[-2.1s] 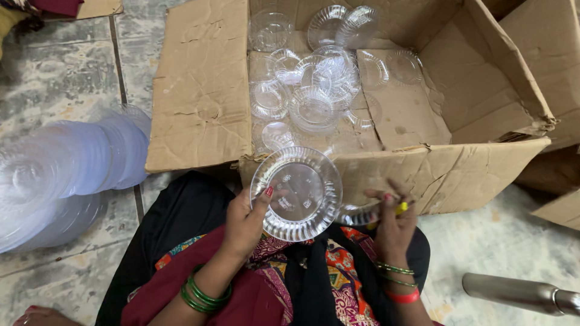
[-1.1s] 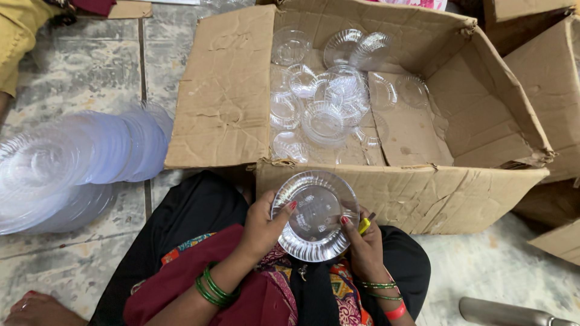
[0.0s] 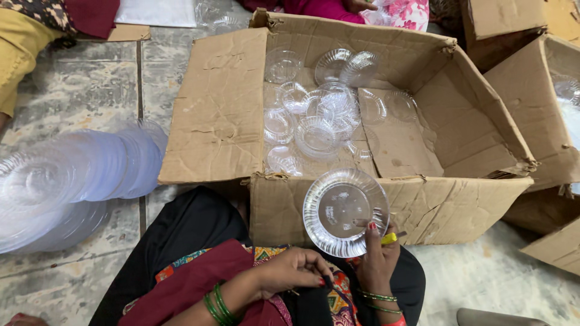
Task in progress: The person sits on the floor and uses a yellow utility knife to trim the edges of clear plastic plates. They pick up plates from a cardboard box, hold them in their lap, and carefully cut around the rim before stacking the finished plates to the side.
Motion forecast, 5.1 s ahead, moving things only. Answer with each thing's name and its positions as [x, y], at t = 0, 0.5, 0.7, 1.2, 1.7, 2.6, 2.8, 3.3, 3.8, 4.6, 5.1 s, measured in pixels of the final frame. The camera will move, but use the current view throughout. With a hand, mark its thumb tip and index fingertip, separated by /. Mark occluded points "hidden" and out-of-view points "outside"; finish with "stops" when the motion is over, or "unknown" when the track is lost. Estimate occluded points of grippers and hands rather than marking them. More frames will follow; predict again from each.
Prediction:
yellow utility knife: [389, 238] [401, 231] [372, 225] [391, 170] [372, 175] [372, 171] [371, 170] [372, 172] [372, 176] [373, 176] [367, 177]
clear plastic plate: [346, 213] [355, 209] [317, 225] [258, 202] [206, 164] [230, 164] [228, 162] [226, 161] [245, 152] [82, 140] [46, 187]
left hand: [320, 284]/[327, 279] [312, 264]/[311, 242] [294, 232]/[295, 213] [233, 202]/[237, 197] [181, 166]/[185, 164] [206, 160]/[211, 160] [206, 159]/[211, 159] [203, 159]/[209, 159] [214, 169]/[220, 164] [66, 154]/[68, 155] [107, 171]/[53, 159]
right hand: [371, 225]/[370, 216] [384, 219]/[384, 208] [352, 219]/[350, 205] [394, 151]/[389, 143] [365, 157]/[358, 156] [363, 157]/[356, 153] [363, 157]/[356, 153] [365, 156]/[357, 152] [365, 159]/[357, 155] [367, 157]/[358, 154] [362, 158]/[353, 154]

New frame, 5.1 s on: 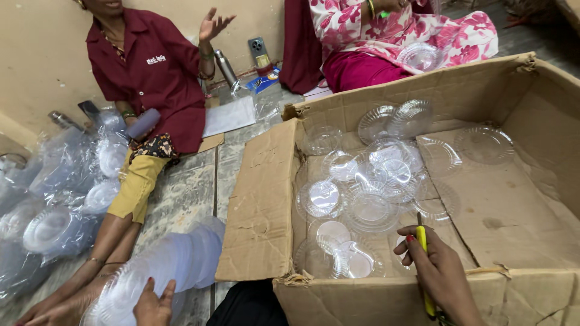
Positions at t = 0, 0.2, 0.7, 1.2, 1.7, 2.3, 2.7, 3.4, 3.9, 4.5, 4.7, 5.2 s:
yellow utility knife: [424, 264] [424, 265] [422, 264] [424, 263] [447, 261] [462, 263] [461, 260] [466, 265] [470, 263] [477, 266] [553, 278] outside
clear plastic plate: hidden hidden hidden hidden hidden [373, 192] [378, 153] [456, 181] [446, 188] [478, 192] [549, 193] hidden
clear plastic plate: [371, 209] [371, 209] [371, 209] [371, 209] [372, 210] [369, 190] [372, 149] [436, 181] [415, 176] [382, 163] [387, 170] [390, 174]
left hand: [179, 270]/[146, 265] [174, 259]/[173, 271] [294, 226]/[261, 212] [310, 230]/[277, 195] [376, 207]/[355, 190] [362, 195]/[354, 195] [352, 161]/[345, 157] [398, 191]/[404, 190] [372, 178]/[379, 177] [352, 172]/[353, 170] [353, 168]/[353, 170] [353, 161]/[351, 167]
right hand: [410, 240]/[401, 233] [410, 240]/[401, 234] [408, 240]/[398, 234] [408, 241]/[399, 235] [445, 235]/[433, 227] [470, 236]/[456, 229] [468, 234]/[454, 226] [464, 234]/[464, 226] [470, 237]/[473, 227] [492, 238]/[500, 235] outside outside

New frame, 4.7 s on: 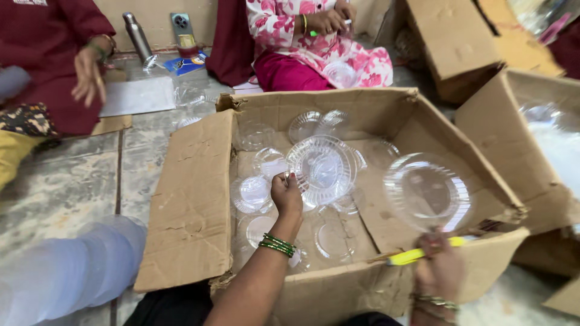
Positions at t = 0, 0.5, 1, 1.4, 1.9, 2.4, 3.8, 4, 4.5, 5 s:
yellow utility knife: [426, 252] [464, 208] [391, 233] [390, 236] [388, 233] [387, 232] [374, 225] [375, 222] [377, 230] [384, 226]
clear plastic plate: [321, 169] [320, 174] [357, 193] [361, 197] [363, 193] [363, 191] [346, 211] [337, 204] [23, 281] [3, 314]
left hand: [292, 166]/[292, 167] [295, 159]/[292, 164] [321, 169]/[332, 177] [317, 174]/[341, 184] [319, 174]/[335, 177] [319, 176]/[334, 174] [326, 188]/[334, 181] [312, 176]/[317, 169] outside outside
right hand: [446, 226]/[449, 226] [465, 169]/[460, 174] [383, 211]/[378, 203] [387, 215]/[380, 204] [385, 212]/[376, 203] [386, 207]/[375, 200] [361, 218]/[351, 213] [361, 217]/[354, 206] [370, 207]/[359, 201] [378, 207]/[367, 205]

